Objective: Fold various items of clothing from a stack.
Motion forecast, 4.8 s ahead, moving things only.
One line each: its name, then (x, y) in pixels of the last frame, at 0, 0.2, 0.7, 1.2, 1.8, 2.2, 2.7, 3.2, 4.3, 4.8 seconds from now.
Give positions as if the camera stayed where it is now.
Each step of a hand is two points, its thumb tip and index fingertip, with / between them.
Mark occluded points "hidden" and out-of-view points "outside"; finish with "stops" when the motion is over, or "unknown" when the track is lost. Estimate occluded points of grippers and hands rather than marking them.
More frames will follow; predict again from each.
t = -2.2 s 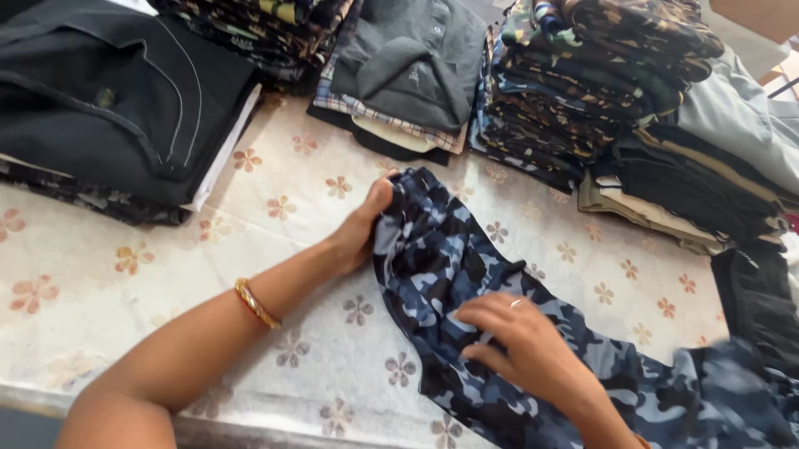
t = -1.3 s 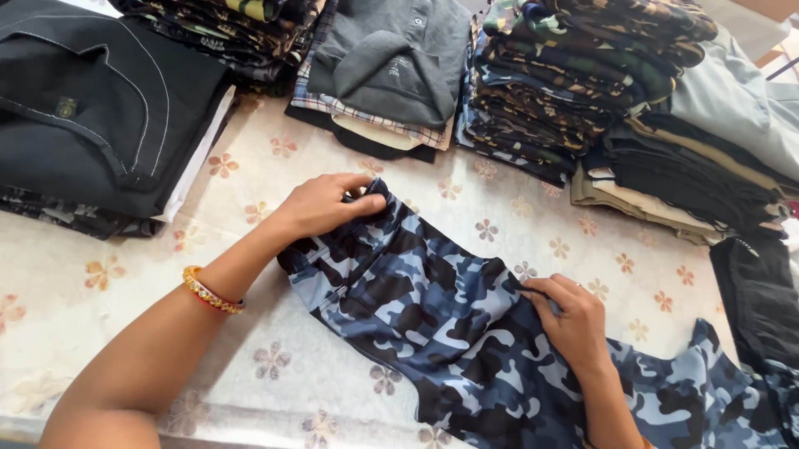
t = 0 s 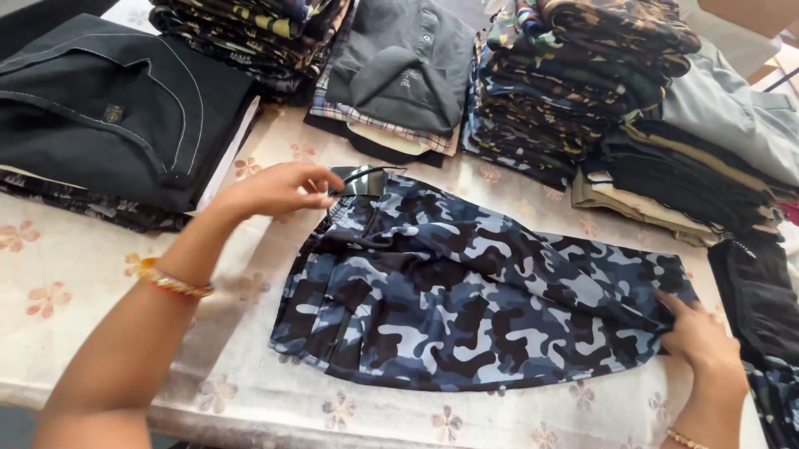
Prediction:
blue camouflage pants: (481, 297) (480, 295) (488, 290) (494, 287) (512, 292) (517, 292) (521, 290) (486, 301) stops
left hand: (330, 207)/(339, 191) (353, 194)/(346, 154) (333, 173)/(328, 163) (352, 152)/(345, 136) (363, 198)/(357, 194) (391, 201)/(381, 184) (349, 207)/(386, 199) (358, 212)/(394, 201) (319, 210)/(332, 227) (399, 275)/(394, 233)
right hand: (670, 342)/(659, 293) (574, 284)/(573, 241) (380, 217)/(372, 187) (416, 159)/(432, 157) (425, 161)/(440, 159) (428, 156)/(443, 159) (420, 170)/(428, 156) (445, 192)/(440, 189) (431, 218)/(400, 201) (432, 195)/(416, 177)

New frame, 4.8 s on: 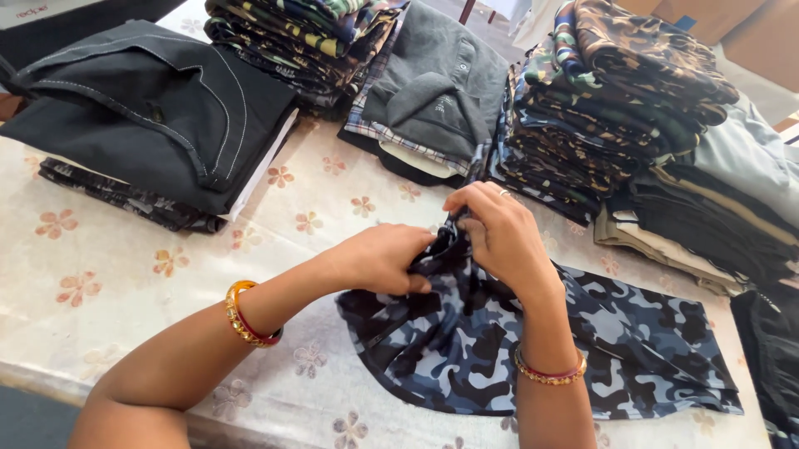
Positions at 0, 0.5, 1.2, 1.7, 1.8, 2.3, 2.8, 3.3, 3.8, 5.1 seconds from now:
blue camouflage pants: (518, 337) (521, 330) (549, 319) (552, 320) (549, 320) (485, 253) (491, 257) (496, 255) (499, 260) (435, 241)
left hand: (425, 298)/(421, 255) (435, 255)/(436, 237) (454, 271)/(457, 209) (423, 236)/(413, 225) (418, 231)/(418, 224) (336, 155)/(323, 135) (342, 173)/(352, 167) (344, 177)/(357, 170) (299, 142)/(317, 119) unknown
right hand: (468, 223)/(455, 204) (441, 253)/(440, 198) (497, 214)/(505, 180) (442, 204)/(451, 174) (441, 201)/(453, 171) (560, 212)/(566, 185) (726, 379)/(710, 360) (694, 412)/(696, 349) outside (714, 407)/(725, 388)

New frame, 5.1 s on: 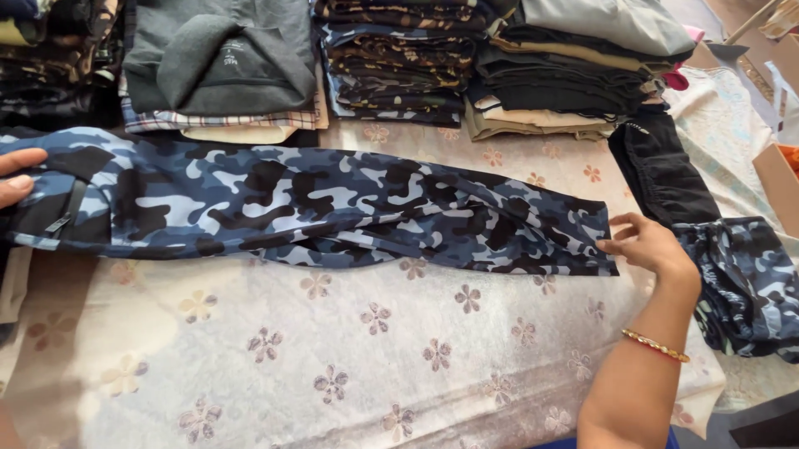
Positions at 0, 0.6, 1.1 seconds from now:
blue camouflage pants: (318, 206) (361, 209) (356, 232)
right hand: (603, 247)/(607, 226) (686, 213)/(695, 200) (675, 207)/(686, 200)

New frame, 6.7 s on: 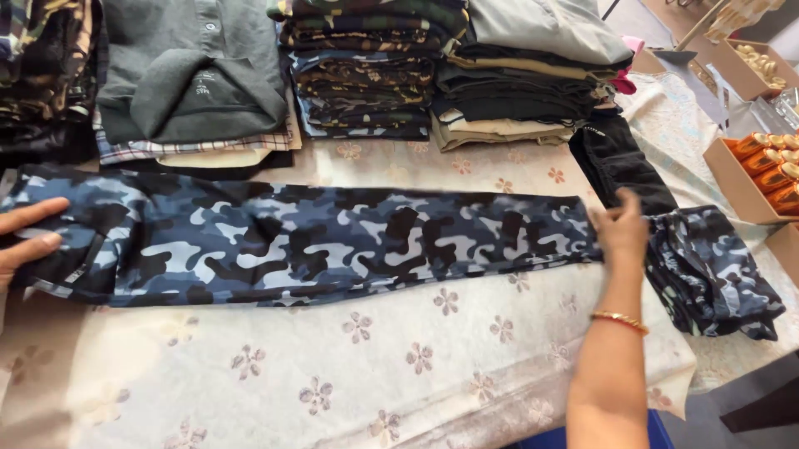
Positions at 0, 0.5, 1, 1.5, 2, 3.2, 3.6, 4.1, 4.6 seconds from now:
blue camouflage pants: (318, 243) (331, 230) (386, 205) (394, 227) (385, 222) (394, 211) (373, 214) (358, 216) (353, 214)
right hand: (607, 205)/(628, 188) (577, 228)/(591, 226) (633, 215)/(651, 216) (604, 214)/(613, 205) (411, 226)/(410, 193) (327, 213)/(320, 179) (331, 226)/(324, 186) (546, 202)/(561, 184) (588, 219)/(622, 210)

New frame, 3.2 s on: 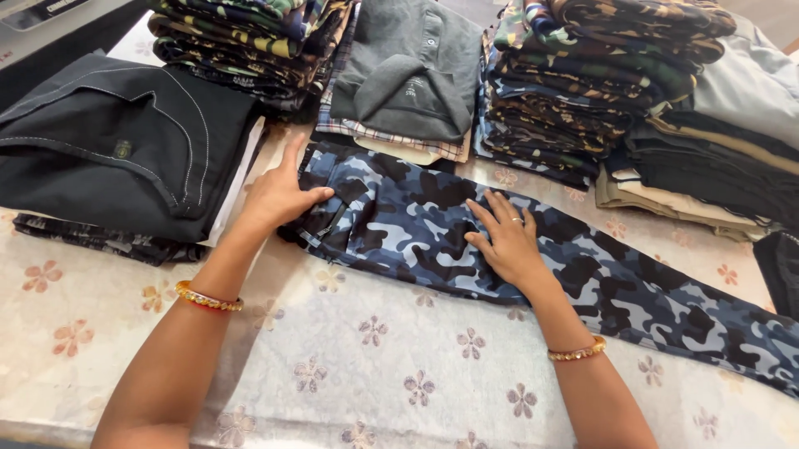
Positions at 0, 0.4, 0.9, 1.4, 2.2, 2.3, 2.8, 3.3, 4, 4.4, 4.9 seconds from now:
blue camouflage pants: (537, 256) (515, 251) (494, 248) (489, 245) (499, 260) (502, 262) (440, 241) (421, 234) (456, 235) (460, 248) (461, 248)
left hand: (329, 191)/(293, 136) (308, 178)/(299, 130) (310, 197)/(282, 146) (311, 204)/(275, 141) (306, 200)/(313, 164) (330, 184)/(332, 154) (396, 218)/(388, 177) (333, 208)/(364, 176) (410, 244)/(425, 205) (420, 264)/(436, 224) (420, 264)/(437, 224)
right hand: (468, 236)/(472, 203) (470, 249)/(473, 211) (708, 303)/(734, 290) (761, 342)/outside outside outside (405, 297)/(399, 237) (548, 250)/(562, 223) (575, 259)/(592, 211) (473, 283)/(479, 234) (573, 255)/(597, 225)

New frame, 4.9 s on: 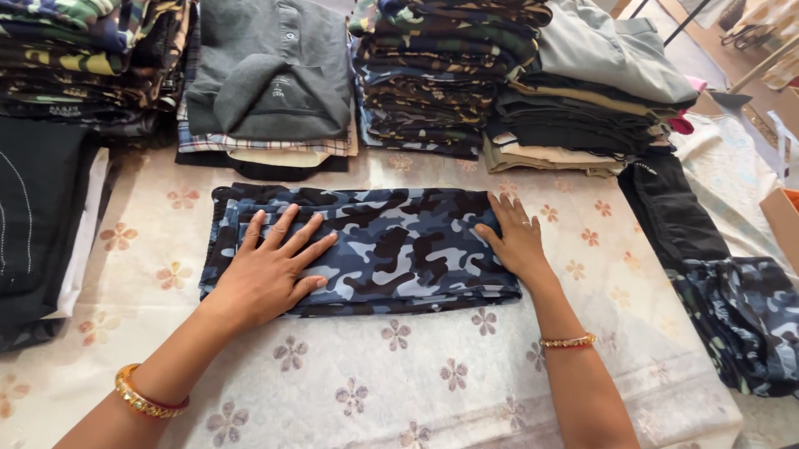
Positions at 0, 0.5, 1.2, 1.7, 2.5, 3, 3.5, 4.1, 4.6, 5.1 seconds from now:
blue camouflage pants: (368, 249) (372, 246) (284, 247) (284, 243) (289, 241) (293, 238) (295, 239) (294, 242) (297, 241) (302, 243)
left hand: (324, 279)/(334, 233) (325, 278)/(333, 230) (245, 220)/(233, 169) (234, 220)/(191, 180) (239, 228)/(221, 220) (247, 232)/(244, 239) (244, 227)/(253, 229) (258, 264)/(253, 246) (242, 222)/(221, 192) (254, 231)/(209, 184)
right hand: (476, 228)/(491, 195) (475, 246)/(482, 195) (288, 287)/(269, 216) (324, 323)/(308, 270) (329, 311)/(320, 268) (329, 305)/(323, 268) (330, 306)/(323, 268) (329, 314)/(322, 268) (350, 293)/(342, 249) (356, 260)/(362, 233)

